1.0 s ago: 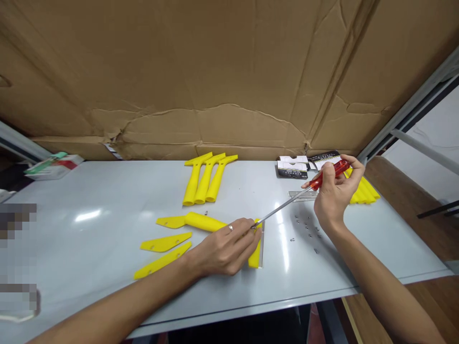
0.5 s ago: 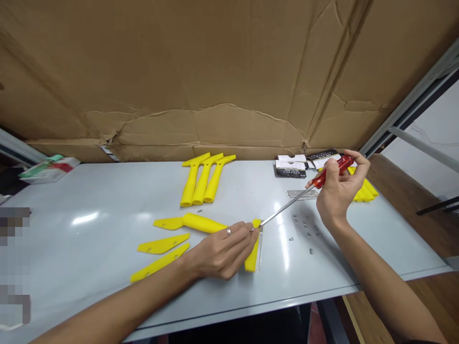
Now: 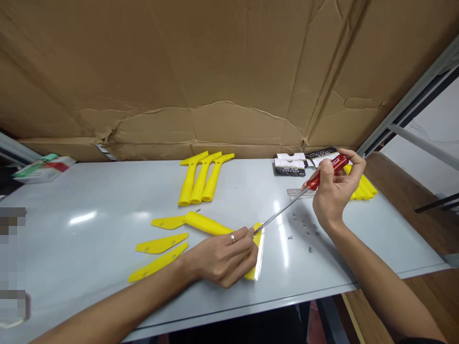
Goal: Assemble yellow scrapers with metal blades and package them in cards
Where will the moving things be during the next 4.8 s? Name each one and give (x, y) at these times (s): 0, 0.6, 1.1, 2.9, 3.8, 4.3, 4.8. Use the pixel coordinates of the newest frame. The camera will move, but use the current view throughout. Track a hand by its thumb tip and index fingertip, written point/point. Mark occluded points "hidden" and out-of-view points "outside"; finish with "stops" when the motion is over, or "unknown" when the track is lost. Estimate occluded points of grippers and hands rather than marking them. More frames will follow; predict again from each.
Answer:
red-handled screwdriver: (307, 188) (308, 191) (255, 177) (249, 186) (259, 184) (259, 182) (262, 180)
right hand: (324, 159)/(339, 153) (325, 158)/(340, 148) (244, 128)/(236, 111) (266, 137)/(249, 105) (263, 153)/(242, 110) (256, 153)/(238, 119) (241, 147)/(246, 124)

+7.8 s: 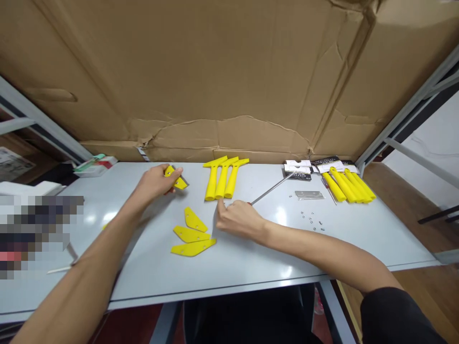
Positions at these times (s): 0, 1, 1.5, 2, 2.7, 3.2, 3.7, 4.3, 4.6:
red-handled screwdriver: (262, 196) (321, 209) (351, 233) (346, 213) (331, 195) (333, 198) stops
assembled yellow scraper: hidden (176, 179) (177, 183) (181, 182) (182, 184) (183, 186) (184, 184) (179, 182) (159, 196)
small metal screw: (219, 206) (286, 200) (286, 200) (286, 200) (286, 200) hidden hidden hidden hidden
right hand: (225, 216)/(226, 217) (298, 223)/(295, 229) (324, 226)/(318, 211) (328, 194)/(326, 184) (315, 181)/(316, 180) (292, 220)/(289, 202) (309, 227)/(301, 220) (310, 226)/(309, 212) (309, 220)/(309, 215)

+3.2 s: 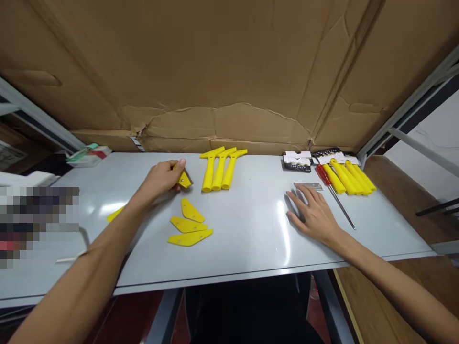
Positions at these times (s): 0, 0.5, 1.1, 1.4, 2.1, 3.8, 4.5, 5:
assembled yellow scraper: (179, 177) (180, 175) (176, 172) (155, 186) (184, 194) (354, 140) (338, 161) (326, 170)
black and white packaging card: (296, 163) (296, 163) (296, 163) (296, 163) (296, 163) hidden (276, 174) (268, 196)
bunch of small screws: (310, 216) (310, 214) (313, 209) stops
left hand: (187, 162)/(184, 177) (188, 164)/(186, 175) (183, 162)/(182, 171) (177, 160)/(174, 160) (184, 155)/(188, 154) unknown
right hand: (290, 212)/(288, 194) (307, 219)/(299, 212) (308, 218)/(307, 204) (307, 212)/(307, 206) (305, 202)/(307, 197) (345, 151)/(344, 150) (320, 163)/(322, 160) (305, 174)/(311, 169)

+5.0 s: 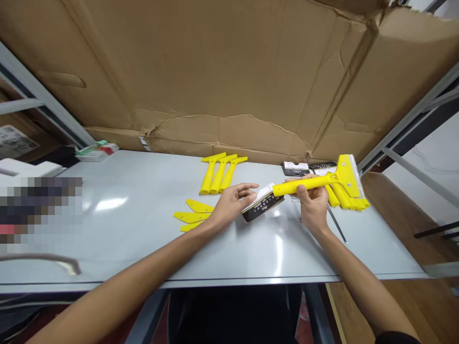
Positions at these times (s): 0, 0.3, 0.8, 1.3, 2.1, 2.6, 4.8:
assembled yellow scraper: (318, 182) (327, 187) (304, 190) (289, 192) (280, 179) (274, 175) (346, 185)
black and white packaging card: (263, 203) (258, 194) (268, 199) (267, 207) (266, 189) (268, 186) (336, 167)
left hand: (261, 195)/(259, 187) (255, 185)/(258, 185) (262, 198)/(263, 183) (274, 217)/(269, 203) (263, 196)/(261, 213) (268, 203)/(267, 206) (215, 169)/(214, 167)
right hand: (298, 184)/(304, 180) (300, 189)/(310, 182) (290, 190)/(283, 188) (280, 200)/(269, 197) (283, 192)/(290, 197) (278, 196)/(276, 206) (355, 152)/(356, 165)

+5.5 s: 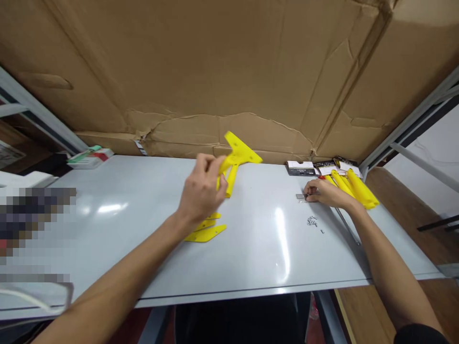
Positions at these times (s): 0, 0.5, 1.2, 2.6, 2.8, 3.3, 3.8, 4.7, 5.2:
yellow scraper handle: (227, 164) (261, 201) (249, 232) (248, 234) (248, 235) (247, 237) (248, 238) (256, 237) (248, 231)
metal scraper blade: (304, 197) (304, 178) (295, 193) (302, 189) (301, 193) (285, 201) (277, 212) (282, 213) (292, 196)
left hand: (221, 175)/(225, 156) (258, 205)/(265, 195) (269, 212)/(267, 208) (270, 216)/(267, 212) (271, 220)/(268, 218) (271, 220)/(268, 217) (273, 229)/(269, 227) (272, 232)/(272, 227) (265, 218)/(259, 218)
right hand: (308, 199)/(308, 197) (306, 180)/(309, 185) (290, 196)/(294, 199) (295, 200)/(288, 202) (297, 198)/(287, 206) (284, 211)/(278, 197) (278, 218)/(272, 207) (280, 222)/(271, 211) (296, 199)/(290, 185)

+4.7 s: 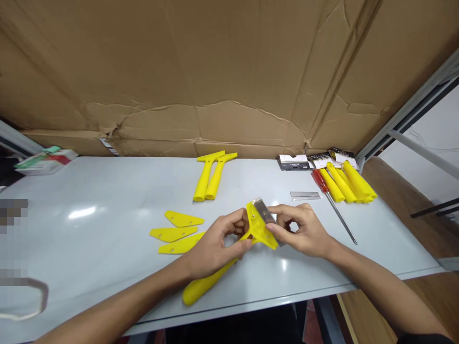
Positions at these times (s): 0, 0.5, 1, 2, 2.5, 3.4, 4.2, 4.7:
yellow scraper handle: (229, 258) (226, 246) (228, 253) (222, 266) (199, 252) (193, 234) (205, 248) (203, 257)
metal scraper blade: (268, 218) (281, 198) (290, 203) (263, 226) (241, 211) (223, 189) (239, 206) (242, 213)
yellow clamp plate: (181, 246) (181, 246) (181, 246) (181, 246) (201, 253) (237, 265) (262, 244) (270, 212)
left hand: (257, 241)/(259, 234) (251, 223)/(243, 224) (256, 230)/(248, 230) (258, 243)/(260, 231) (243, 214)/(238, 223) (229, 192)/(222, 202) (243, 205)/(232, 224) (249, 213)/(237, 228)
right hand: (267, 227)/(257, 214) (285, 200)/(278, 182) (289, 204)/(292, 168) (263, 224)/(258, 214) (265, 210)/(253, 210) (254, 256)/(240, 262) (256, 229)/(259, 232) (268, 197)/(265, 182)

